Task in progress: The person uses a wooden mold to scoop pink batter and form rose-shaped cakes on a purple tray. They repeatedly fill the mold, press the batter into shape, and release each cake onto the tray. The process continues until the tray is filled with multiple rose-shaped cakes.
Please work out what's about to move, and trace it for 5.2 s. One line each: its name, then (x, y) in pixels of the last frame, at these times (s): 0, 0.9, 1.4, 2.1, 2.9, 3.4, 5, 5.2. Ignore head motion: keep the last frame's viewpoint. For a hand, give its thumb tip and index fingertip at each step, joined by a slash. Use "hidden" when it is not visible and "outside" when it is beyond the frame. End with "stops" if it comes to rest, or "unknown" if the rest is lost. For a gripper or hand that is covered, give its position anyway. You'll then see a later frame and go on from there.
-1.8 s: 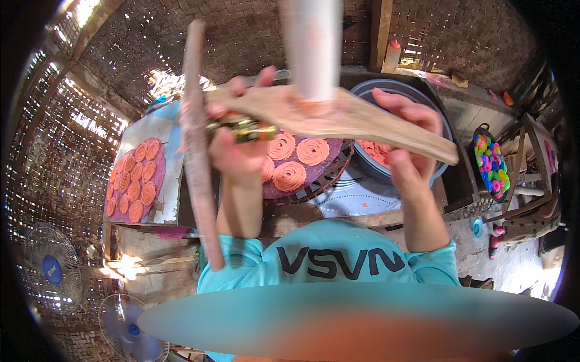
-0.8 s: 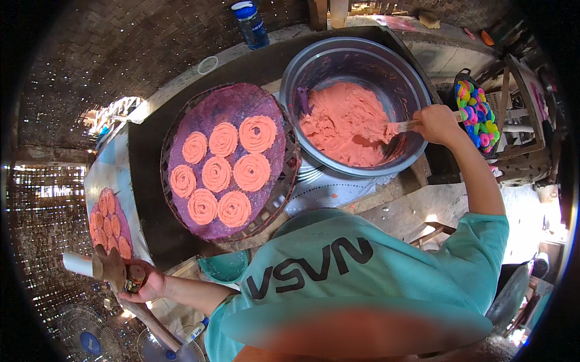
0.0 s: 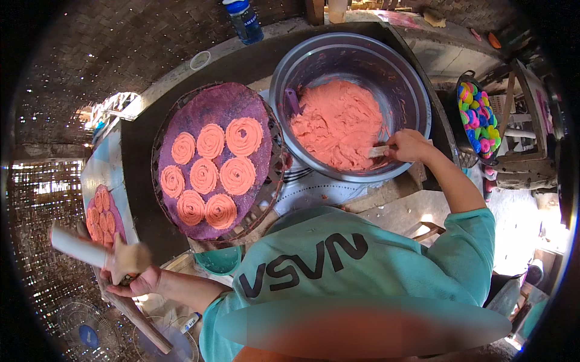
wooden plunger with white piston: (122, 260) (297, 197) (294, 171) (307, 163) (330, 122) (315, 115) (129, 317) (136, 321)
brass mold tube with wooden handle: (122, 297) (309, 174) (304, 149) (328, 128) (341, 86) (319, 79) (138, 317) (144, 318)
wooden-handled spatula: (382, 151) (416, 113) (351, 156) (371, 99) (367, 72) (380, 94) (384, 162) (384, 162)
left hand: (107, 287)/(98, 263) (316, 188)/(308, 148) (309, 157)/(302, 125) (323, 137)/(308, 112) (332, 95)/(314, 72) (307, 83)/(295, 73) (126, 323)/(110, 305) (130, 330)/(104, 303)
right hand: (389, 153)/(391, 149) (436, 172)/(430, 128) (372, 218)/(347, 221) (385, 151)/(409, 127) (376, 112)/(375, 98) (387, 139)/(400, 134) (317, 204)/(315, 199) (309, 207)/(306, 201)

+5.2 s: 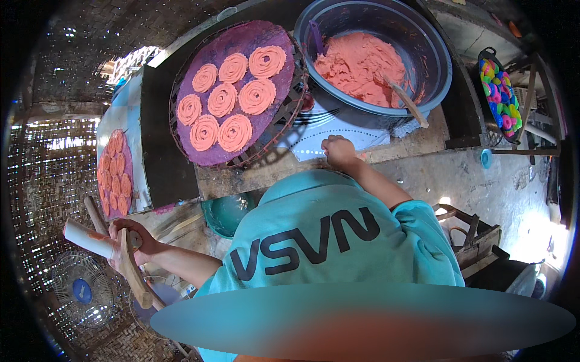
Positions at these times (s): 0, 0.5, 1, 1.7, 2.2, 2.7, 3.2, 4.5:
wooden plunger with white piston: (123, 253) (121, 235) (128, 237) (128, 225) (132, 222) (140, 232) (152, 220) (211, 53)
brass mold tube with wooden handle: (133, 252) (132, 231) (138, 229) (135, 224) (125, 230) (124, 246) (132, 241) (170, 135)
round woven tray with purple mat: (237, 95) (237, 95) (237, 95) (237, 95) (237, 95) (236, 93) (234, 102) (189, 129)
left hand: (114, 263)/(93, 230) (109, 242)/(98, 211) (115, 245)/(106, 217) (114, 224)/(106, 199) (113, 227)/(101, 191) (119, 246)/(112, 227) (128, 238)/(127, 226) (184, 145)/(176, 111)
right hand: (328, 153)/(325, 148) (367, 109)/(363, 98) (367, 152)/(366, 146) (347, 146)/(348, 145) (407, 150)/(413, 148) (311, 76)/(309, 87) (311, 82)/(310, 90) (194, 98)/(210, 10)

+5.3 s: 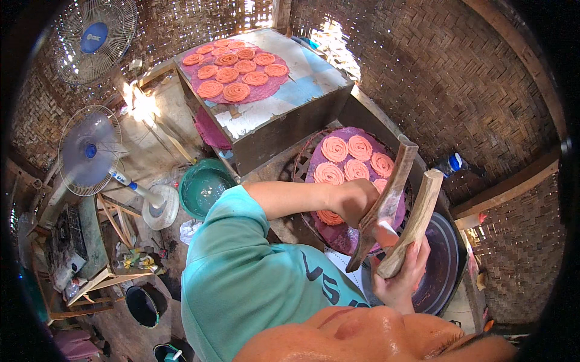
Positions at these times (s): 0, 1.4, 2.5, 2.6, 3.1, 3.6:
wooden plunger with white piston: (408, 233) (414, 237) (425, 232) (418, 230) (416, 246) (408, 242)
brass mold tube with wooden handle: (381, 213) (383, 235) (399, 226) (393, 224) (398, 229) (394, 220)
left hand: (368, 227)/(374, 216) (391, 140)/(418, 156) (392, 115)/(420, 131) (390, 103)/(432, 113) (395, 130)/(420, 154) (402, 130)/(437, 148)
right hand: (375, 260)/(414, 240) (414, 278)/(393, 252) (407, 302)/(408, 268) (403, 302)/(399, 268) (398, 307)/(407, 276) (388, 293)/(399, 263)

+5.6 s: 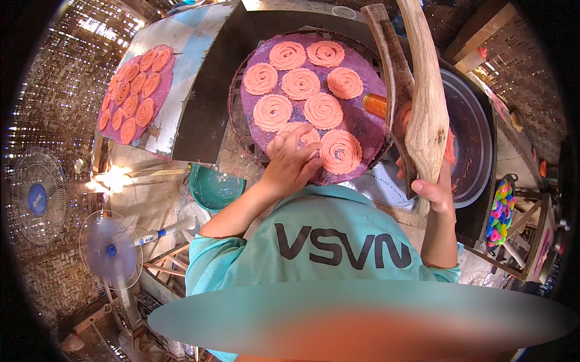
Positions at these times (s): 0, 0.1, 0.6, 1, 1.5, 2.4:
wooden plunger with white piston: (428, 122) (428, 123) (434, 121) (441, 127) (441, 132) (439, 135)
brass mold tube with wooden handle: (397, 109) (397, 109) (404, 107) (412, 112) (413, 117) (411, 121)
left hand: (321, 162)/(319, 146) (322, 166)/(319, 147) (319, 185)/(324, 147) (338, 181)/(343, 146) (332, 164)/(334, 149) (332, 149)/(329, 144)
right hand: (414, 185)/(407, 149) (415, 185)/(408, 149) (420, 184)/(413, 146) (425, 189)/(417, 153) (427, 192)/(418, 155) (424, 195)/(417, 158)

